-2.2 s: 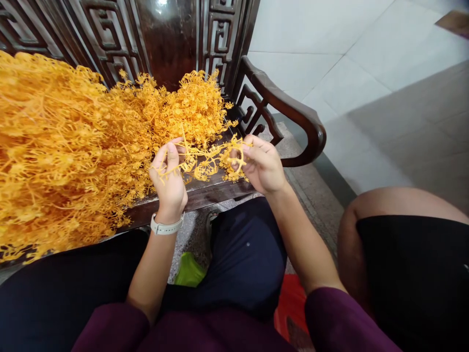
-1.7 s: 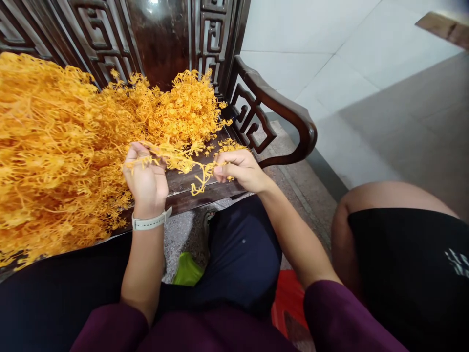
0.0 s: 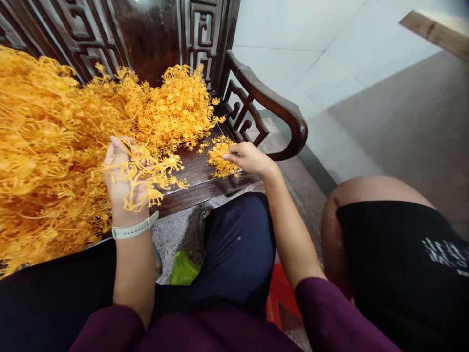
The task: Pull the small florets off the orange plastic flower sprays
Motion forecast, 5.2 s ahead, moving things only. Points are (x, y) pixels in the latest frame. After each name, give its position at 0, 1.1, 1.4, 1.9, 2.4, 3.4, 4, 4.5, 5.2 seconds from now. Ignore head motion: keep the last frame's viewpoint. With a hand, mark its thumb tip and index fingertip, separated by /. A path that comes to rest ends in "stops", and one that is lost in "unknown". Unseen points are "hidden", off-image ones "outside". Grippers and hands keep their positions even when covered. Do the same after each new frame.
orange plastic flower spray: (145, 174) (181, 159) (176, 167) (177, 180) (182, 169) (196, 173) (200, 186) (204, 173) (200, 176)
left hand: (120, 142)/(132, 144) (146, 141)/(162, 137) (138, 142)/(154, 137) (144, 142)/(161, 141) (171, 147)/(175, 147) (170, 222)/(189, 167) (202, 162)/(200, 178) (200, 164)/(199, 178) (186, 160)/(189, 173)
right hand: (221, 157)/(234, 162) (199, 170)/(204, 173) (203, 188)/(207, 189) (221, 178)/(194, 160) (220, 141)/(221, 155) (219, 147)/(222, 149) (211, 167)/(213, 154) (214, 174)/(220, 165) (214, 190)/(217, 187)

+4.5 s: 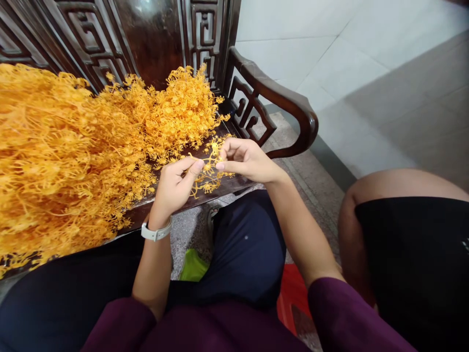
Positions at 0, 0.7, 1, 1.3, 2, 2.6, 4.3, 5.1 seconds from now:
orange plastic flower spray: (207, 171) (203, 174) (208, 187) (144, 191) (187, 185) (191, 187) (193, 172) (219, 198)
small orange floret: hidden hidden hidden (216, 217) (227, 141) hidden hidden hidden
left hand: (203, 163)/(204, 177) (190, 159)/(193, 172) (202, 165)/(201, 176) (120, 148)/(117, 162) (177, 161)/(182, 176) (186, 166)/(189, 182) (181, 151)/(184, 155) (196, 168)/(196, 174)
right hand: (217, 172)/(224, 163) (217, 187)/(220, 185) (219, 197)/(225, 193) (218, 230)/(219, 227) (229, 145)/(229, 139) (199, 159)/(204, 156) (228, 143)/(229, 144) (216, 167)/(215, 177)

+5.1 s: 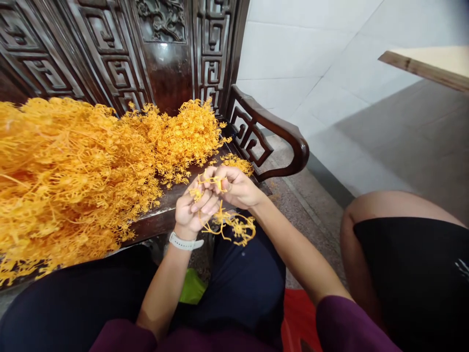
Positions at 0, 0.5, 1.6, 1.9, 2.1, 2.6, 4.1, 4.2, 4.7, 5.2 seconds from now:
orange plastic flower spray: (224, 210) (234, 221) (210, 194) (222, 195) (220, 194) (220, 194) (220, 201) (219, 199) (218, 199) (216, 194)
left hand: (205, 184)/(204, 189) (201, 185)/(198, 203) (203, 174)/(207, 173) (211, 179)/(212, 175) (214, 179)/(212, 179) (212, 177)/(204, 177) (211, 179)/(211, 177) (211, 178)/(212, 176) (215, 185)/(217, 182) (216, 190)/(217, 180)
right hand: (222, 183)/(221, 192) (232, 201)/(234, 206) (245, 162)/(243, 161) (246, 159)/(244, 158) (234, 166)/(231, 167) (226, 179)/(228, 180) (216, 177)/(212, 182) (214, 178)/(210, 187) (216, 191)/(217, 194) (223, 194)/(219, 189)

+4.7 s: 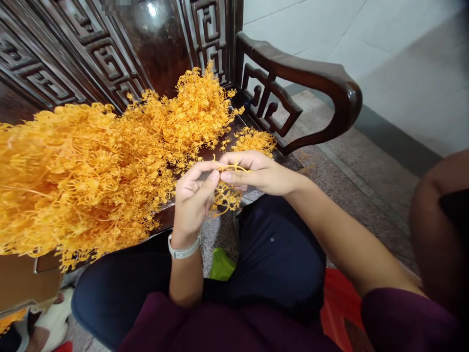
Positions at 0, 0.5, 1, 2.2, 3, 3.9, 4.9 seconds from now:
orange plastic flower spray: (226, 188) (223, 182) (220, 180) (225, 192) (202, 182) (198, 180) (189, 182)
small orange floret: hidden hidden hidden (238, 191) (257, 133) (238, 140) hidden
left hand: (219, 172)/(222, 168) (222, 177)/(223, 164) (218, 165)/(215, 168) (224, 173)/(211, 181) (179, 156)/(179, 162) (162, 160)/(166, 165) (136, 163)/(141, 167)
right hand: (220, 179)/(224, 182) (230, 182)/(227, 175) (226, 191)/(229, 187) (228, 192)/(229, 200) (242, 146)/(245, 145) (239, 139)/(239, 140) (220, 173)/(212, 162)

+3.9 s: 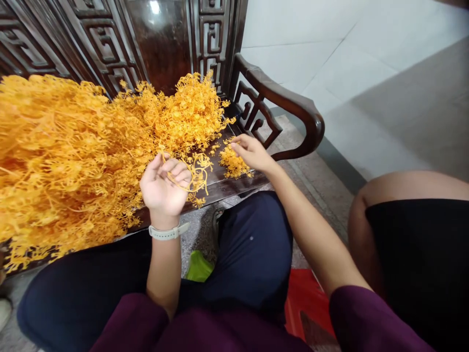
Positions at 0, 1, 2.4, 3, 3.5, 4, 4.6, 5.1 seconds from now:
orange plastic flower spray: (192, 176) (183, 177) (222, 188) (208, 227) (164, 215) (206, 190) (213, 198) (209, 181)
small orange floret: hidden hidden hidden (228, 175) (234, 148) (235, 150) hidden hidden
left hand: (158, 152)/(163, 157) (128, 151)/(134, 156) (213, 161)/(214, 175) (216, 171)/(205, 191) (166, 146)/(184, 157) (198, 155)/(203, 162) (196, 153)/(198, 159) (197, 152)/(193, 154)
right hand: (230, 145)/(230, 146) (214, 171)/(208, 160) (221, 167)/(216, 159) (231, 179)/(228, 180) (233, 152)/(230, 150) (235, 154)/(233, 150) (231, 150)/(230, 149) (213, 175)/(218, 150)

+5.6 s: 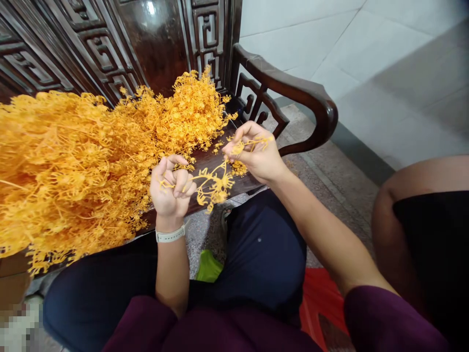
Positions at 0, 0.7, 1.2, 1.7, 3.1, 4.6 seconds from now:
orange plastic flower spray: (214, 179) (217, 165) (224, 166) (225, 161) (206, 170) (225, 198)
left hand: (162, 153)/(183, 164) (205, 168)/(204, 160) (216, 168)/(215, 176) (219, 178)/(221, 179) (130, 159)/(145, 168) (224, 171)/(221, 184)
right hand: (222, 150)/(237, 142) (229, 137)/(241, 134) (231, 137)/(245, 137) (231, 139)/(245, 138) (232, 141)/(245, 140) (218, 162)/(224, 163)

